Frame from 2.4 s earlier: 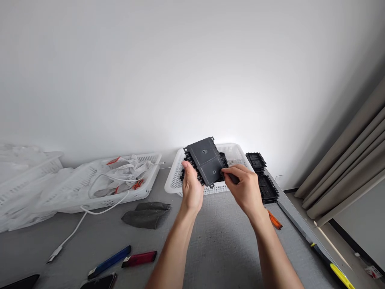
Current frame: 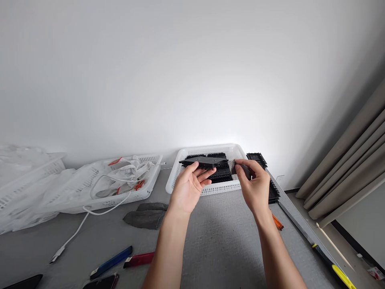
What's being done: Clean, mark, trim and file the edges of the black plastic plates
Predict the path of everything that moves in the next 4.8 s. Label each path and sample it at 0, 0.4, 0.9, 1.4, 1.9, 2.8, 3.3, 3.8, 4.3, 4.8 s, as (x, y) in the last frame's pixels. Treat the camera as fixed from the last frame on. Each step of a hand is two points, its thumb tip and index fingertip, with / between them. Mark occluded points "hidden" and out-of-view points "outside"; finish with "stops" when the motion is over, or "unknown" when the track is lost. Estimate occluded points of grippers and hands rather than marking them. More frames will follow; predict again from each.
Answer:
black plastic plate: (203, 161) (212, 164) (200, 161) (200, 159) (217, 169) (207, 201) (203, 184) (219, 158) (218, 158) (221, 158)
folded gray sanding cloth: (244, 170) (245, 172) (244, 179) (288, 217) (302, 242) stops
white marker with black cap: (283, 258) (283, 258) (283, 258) (283, 258) (271, 239) (245, 179) (239, 180) (258, 161) (299, 160) (256, 164)
left hand: (201, 162)/(198, 167) (209, 165)/(206, 168) (205, 166)/(200, 169) (206, 166)/(199, 155) (202, 176)/(211, 182) (208, 177)/(204, 191) (203, 166)/(211, 169) (216, 167)/(215, 159) (212, 168)/(212, 161) (217, 169)/(219, 162)
right hand: (238, 166)/(234, 163) (236, 168)/(230, 163) (236, 177)/(229, 176) (288, 214)/(283, 216) (275, 245)/(272, 240) (231, 170)/(227, 179) (223, 177)/(231, 184) (249, 159)/(249, 158) (260, 168)/(254, 163) (231, 169)/(229, 179)

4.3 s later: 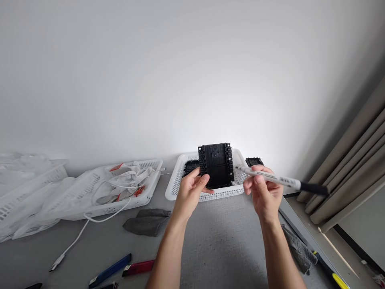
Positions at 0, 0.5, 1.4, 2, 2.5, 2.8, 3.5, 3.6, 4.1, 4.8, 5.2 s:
black plastic plate: (216, 165) (219, 166) (219, 166) (221, 167) (222, 168) (232, 175) (232, 176) (226, 172) (203, 166) (200, 171) (215, 202)
white marker with black cap: (282, 180) (251, 174) (259, 172) (254, 194) (260, 196) (261, 195) (264, 199) (271, 201) (255, 213) (261, 230) (276, 242)
left hand: (210, 176)/(210, 168) (215, 176)/(217, 169) (215, 176)/(216, 169) (218, 180)/(217, 168) (218, 179)/(219, 170) (227, 184)/(225, 181) (226, 185)/(222, 187) (222, 182)/(221, 179) (202, 172)/(200, 165) (202, 175)/(204, 163) (207, 179)/(213, 173)
right hand: (256, 176)/(251, 170) (229, 177)/(227, 186) (236, 175)/(233, 179) (232, 178)/(231, 179) (238, 177)/(239, 176) (242, 174)/(243, 171) (249, 177)/(252, 173) (256, 178)/(259, 174) (255, 204)/(248, 194) (256, 224)/(252, 216) (237, 179)/(236, 180)

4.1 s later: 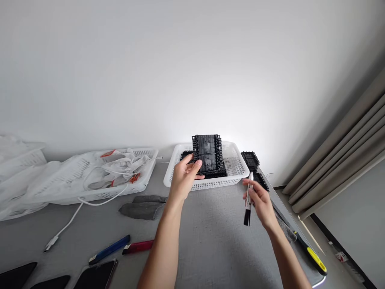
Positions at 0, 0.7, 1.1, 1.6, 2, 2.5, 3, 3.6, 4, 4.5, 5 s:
black plastic plate: (208, 154) (207, 158) (220, 184) (226, 158) (218, 154) (214, 168) (214, 166) (214, 166) (214, 166) hidden hidden
black plastic plate: (261, 181) (261, 181) (261, 181) (261, 181) (261, 181) (261, 181) (261, 181) (259, 185) (271, 181) (224, 196) (217, 179)
white marker with black cap: (248, 199) (252, 214) (263, 224) stops
left hand: (203, 161)/(200, 155) (205, 163)/(204, 153) (210, 167)/(214, 163) (207, 162)/(204, 153) (207, 156)/(206, 156) (208, 166)/(204, 166) (198, 157)/(203, 154) (198, 169)/(200, 164) (203, 175)/(204, 172) (215, 180)/(214, 182) (202, 171)/(198, 162)
right hand: (249, 192)/(243, 183) (247, 210)/(244, 203) (236, 168)/(234, 169) (236, 157)/(236, 160) (228, 151)/(228, 153) (221, 164)/(224, 163) (232, 150)/(231, 149) (251, 186)/(263, 175) (255, 179)/(278, 167) (210, 192)/(242, 158) (228, 181)/(230, 160)

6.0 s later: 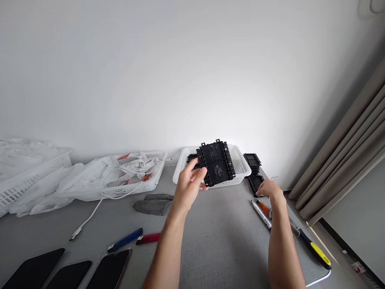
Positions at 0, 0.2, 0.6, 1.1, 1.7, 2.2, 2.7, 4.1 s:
black plastic plate: (216, 163) (217, 162) (215, 162) (223, 169) (225, 168) (230, 170) (223, 167) (223, 167)
orange lighter: (264, 209) (264, 209) (256, 196) (240, 170) (245, 163) (250, 161) (244, 163) (243, 164)
left hand: (209, 167)/(206, 156) (210, 167)/(203, 157) (209, 167)/(201, 156) (213, 170)/(208, 159) (215, 170)/(210, 159) (220, 172)/(215, 162) (214, 170)/(210, 161) (214, 168)/(211, 158)

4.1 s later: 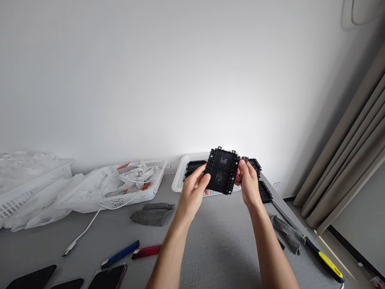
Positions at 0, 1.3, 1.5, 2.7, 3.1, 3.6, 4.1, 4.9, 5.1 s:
black plastic plate: (221, 171) (225, 168) (225, 168) (233, 169) (229, 167) (226, 165) (232, 169) (226, 166) (225, 165)
orange lighter: (242, 168) (249, 165) (248, 164) (223, 179) (236, 174) (231, 178) (221, 181) (246, 170) (242, 172)
left hand: (213, 173)/(210, 163) (222, 181)/(219, 166) (221, 181)/(216, 166) (223, 182)/(219, 180) (222, 181)/(219, 169) (221, 179)/(218, 168) (223, 187)/(222, 178) (219, 180)/(216, 169) (220, 179)/(217, 168)
right hand: (240, 160)/(238, 169) (243, 160)/(244, 170) (244, 160)/(247, 171) (223, 172)/(226, 187) (236, 167)/(239, 180) (234, 167)/(233, 182) (225, 178)/(225, 188) (249, 166)/(250, 176) (246, 164)/(244, 178)

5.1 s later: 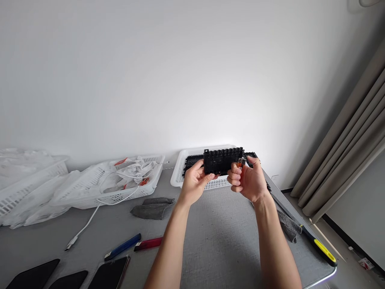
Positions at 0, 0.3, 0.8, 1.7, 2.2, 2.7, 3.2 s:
black plastic plate: (223, 160) (227, 161) (229, 163) (220, 158) (228, 168) (216, 161) (223, 162)
orange lighter: (240, 166) (223, 177) (221, 176) (246, 162) (250, 162) (239, 166) (222, 176)
left hand: (218, 174)/(214, 162) (219, 176)/(219, 167) (219, 177)/(220, 167) (220, 175)/(214, 160) (220, 177)/(220, 165) (209, 173)/(205, 161) (213, 176)/(216, 167)
right hand: (244, 158)/(243, 172) (226, 169)/(225, 180) (225, 172)/(225, 179) (232, 159)/(242, 168) (234, 157)/(248, 169) (242, 155)/(239, 170) (222, 165)/(222, 180)

